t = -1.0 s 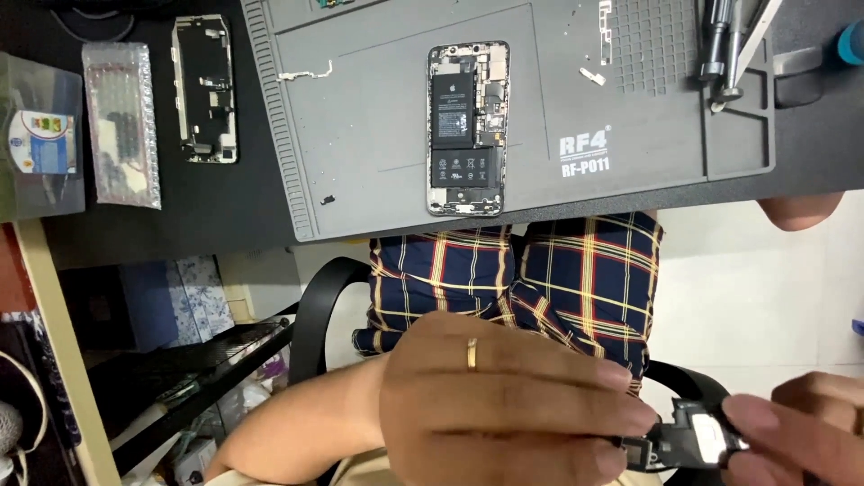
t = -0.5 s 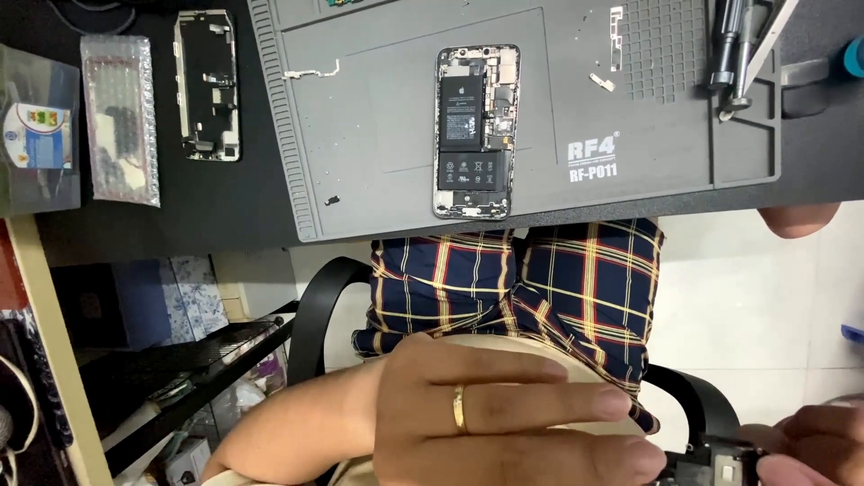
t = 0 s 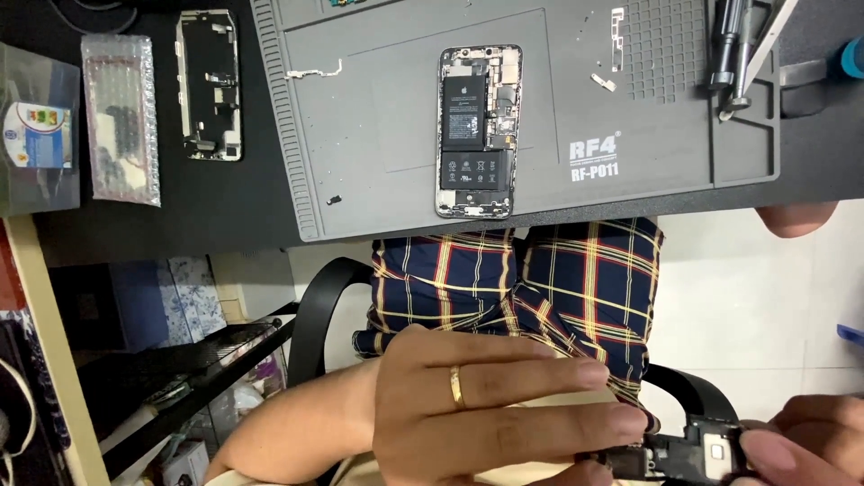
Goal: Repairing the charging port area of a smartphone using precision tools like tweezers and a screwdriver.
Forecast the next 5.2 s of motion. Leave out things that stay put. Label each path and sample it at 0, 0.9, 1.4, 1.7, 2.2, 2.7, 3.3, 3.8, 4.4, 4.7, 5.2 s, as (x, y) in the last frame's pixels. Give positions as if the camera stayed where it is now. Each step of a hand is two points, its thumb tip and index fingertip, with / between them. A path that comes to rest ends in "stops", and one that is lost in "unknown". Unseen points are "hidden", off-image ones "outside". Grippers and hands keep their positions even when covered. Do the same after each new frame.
black phone speaker module with silver plate: (682, 455) (460, 198) (411, 58) (411, 53) (403, 54) (402, 46) (403, 53) (392, 46) (390, 38) stops
dark gray precision screwdriver: hidden (541, 197) (483, 28) (482, 20) (467, 22) (457, 26) (456, 23) (534, 107) (640, 221) (588, 220) (585, 219)
left hand: (610, 456)/(618, 434) (383, 208)/(378, 182) (325, 18)/(331, 16) (326, 14)/(324, 13) (325, 7)/(317, 0) (326, 3)/(324, 1) (348, 45)/(342, 43) (345, 43)/(363, 45) (407, 180)/(411, 154) (438, 190)/(438, 185) (442, 204)/(433, 206)
right hand: (733, 459)/(755, 462) (490, 189)/(501, 180) (441, 48)/(444, 38) (442, 40)/(445, 35) (430, 39)/(430, 35) (424, 28)/(430, 26) (426, 25)/(444, 36) (647, 149)/(633, 157) (680, 197)/(622, 212) (585, 213)/(567, 211) (584, 213)/(568, 210)

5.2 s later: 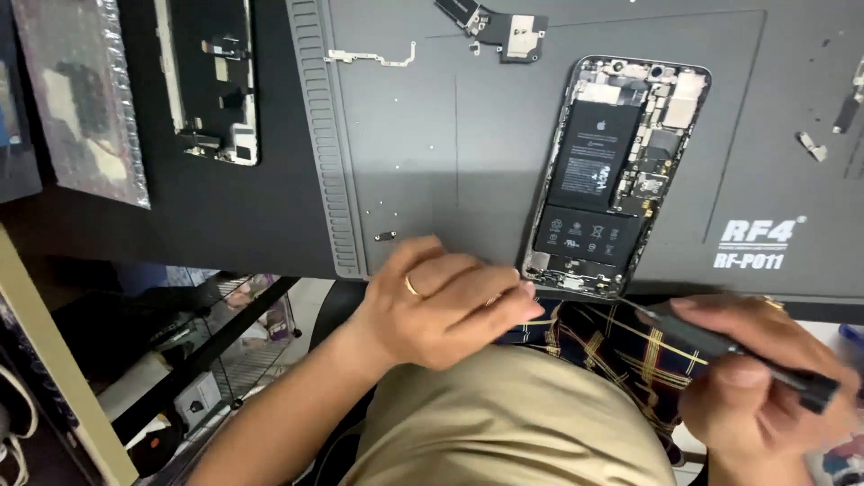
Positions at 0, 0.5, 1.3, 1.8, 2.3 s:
dark gray precision screwdriver: (729, 351) (728, 347) (624, 351) stops
opened smartphone with exposed battery: (616, 177) (616, 177) (593, 173) (578, 169) (576, 174)
left hand: (538, 297)/(523, 295) (581, 278)/(580, 274) (611, 296)/(591, 298) (615, 282)/(596, 304) (629, 287)/(582, 286)
right hand: (741, 360)/(692, 311) (713, 333)/(671, 317) (670, 332)/(614, 277) (650, 318)/(617, 277) (656, 320)/(614, 280)

